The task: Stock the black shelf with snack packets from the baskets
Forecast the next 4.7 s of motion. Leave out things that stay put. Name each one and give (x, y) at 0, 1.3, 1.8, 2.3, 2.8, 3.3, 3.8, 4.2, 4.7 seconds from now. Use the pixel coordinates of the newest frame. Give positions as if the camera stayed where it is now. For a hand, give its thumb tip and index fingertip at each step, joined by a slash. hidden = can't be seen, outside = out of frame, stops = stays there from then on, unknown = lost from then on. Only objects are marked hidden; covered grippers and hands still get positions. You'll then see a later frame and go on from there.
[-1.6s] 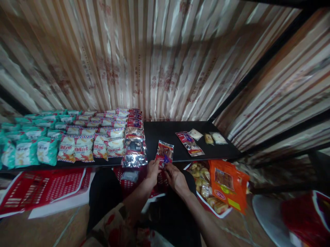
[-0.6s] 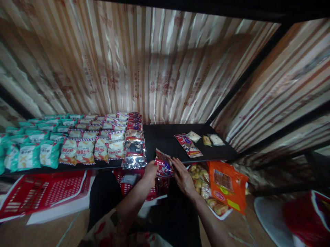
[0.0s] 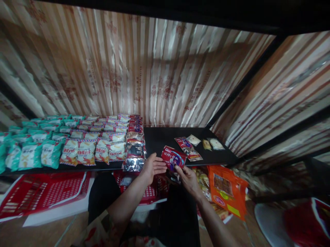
red and silver snack packet: (173, 163) (153, 164) (146, 155) (140, 140) (136, 137) (134, 136) (134, 135) stops
left hand: (156, 154)/(162, 160) (150, 158)/(150, 157) (146, 150)/(141, 141) (140, 155)/(132, 145) (137, 157)/(134, 147) (137, 154)/(140, 146) (139, 150)/(137, 138) (139, 147)/(138, 137) (137, 147)/(139, 138)
right hand: (175, 167)/(174, 171) (158, 154)/(157, 153) (149, 153)/(151, 147) (143, 136)/(146, 131) (137, 133)/(141, 128) (138, 134)/(141, 130) stops

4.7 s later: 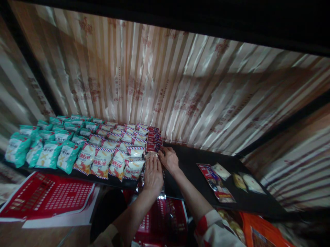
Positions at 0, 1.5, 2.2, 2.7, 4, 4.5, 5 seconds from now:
red and silver snack packet: (215, 183) (215, 183) (215, 183) (215, 183) (215, 183) (216, 180) (206, 183)
left hand: (157, 170)/(159, 159) (159, 173)/(159, 163) (158, 172)/(158, 162) (157, 172)/(158, 162) (181, 202)/(182, 188) (207, 219)/(207, 206) (201, 214)/(202, 202)
right hand: (160, 151)/(160, 148) (146, 147)/(149, 141) (145, 146)/(148, 140) (145, 146)/(149, 140) (179, 167)/(177, 162) (213, 185)/(215, 179) (205, 192)/(209, 187)

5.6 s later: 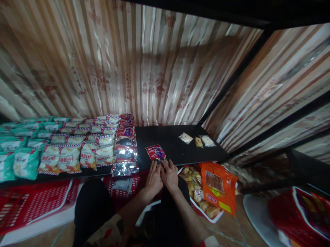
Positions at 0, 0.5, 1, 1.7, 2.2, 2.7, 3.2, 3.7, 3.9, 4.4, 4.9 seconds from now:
red and silver snack packet: (158, 156) (163, 170) (164, 164) (148, 155) (147, 159) (141, 146) (137, 134) (132, 137) stops
left hand: (158, 175)/(161, 165) (162, 195)/(165, 179) (153, 173)/(155, 165) (143, 155)/(142, 151) (141, 151)/(140, 147) (136, 133)/(134, 131) (115, 138)/(116, 130) (120, 158)/(124, 149) (123, 157)/(124, 148) (124, 155)/(126, 147) (126, 154)/(127, 147)
right hand: (163, 167)/(162, 162) (165, 175)/(166, 174) (163, 169)/(167, 168) (147, 154)/(148, 152) (144, 149)/(147, 147) (138, 138)/(140, 136) (132, 128)/(136, 128) (127, 134)/(131, 129) (127, 134)/(132, 128) (127, 135)/(130, 129) (127, 136)/(129, 130)

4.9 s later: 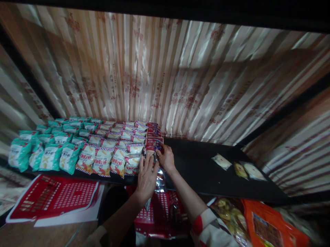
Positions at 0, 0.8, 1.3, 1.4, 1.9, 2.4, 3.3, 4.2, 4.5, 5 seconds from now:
left hand: (156, 170)/(157, 162) (159, 165)/(159, 157) (159, 141)/(161, 137) (159, 136)/(160, 133) (159, 134)/(158, 134) (157, 134)/(157, 135) (157, 135)/(156, 135) (150, 131)/(152, 130) (145, 128)/(147, 129) (146, 127)/(148, 128)

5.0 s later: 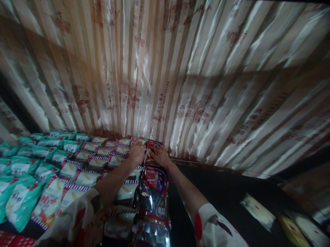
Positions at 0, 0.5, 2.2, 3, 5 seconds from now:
left hand: (143, 151)/(145, 151) (146, 147)/(146, 149) (154, 162)/(157, 161) outside unknown

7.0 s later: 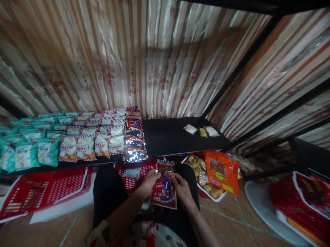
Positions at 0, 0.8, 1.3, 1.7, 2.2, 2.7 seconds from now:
red and silver snack packet: (164, 185) (163, 174) (157, 155) (152, 147) (146, 136) (139, 123)
left hand: (163, 174)/(161, 172) (161, 169)/(162, 165) (147, 161)/(156, 165) (145, 154)/(148, 161) (141, 142)/(141, 141) (137, 128)/(135, 123)
right hand: (171, 175)/(168, 176) (171, 171)/(167, 168) (166, 158)/(163, 161) (158, 148)/(157, 153) (151, 131)/(150, 136) (144, 118)/(143, 120)

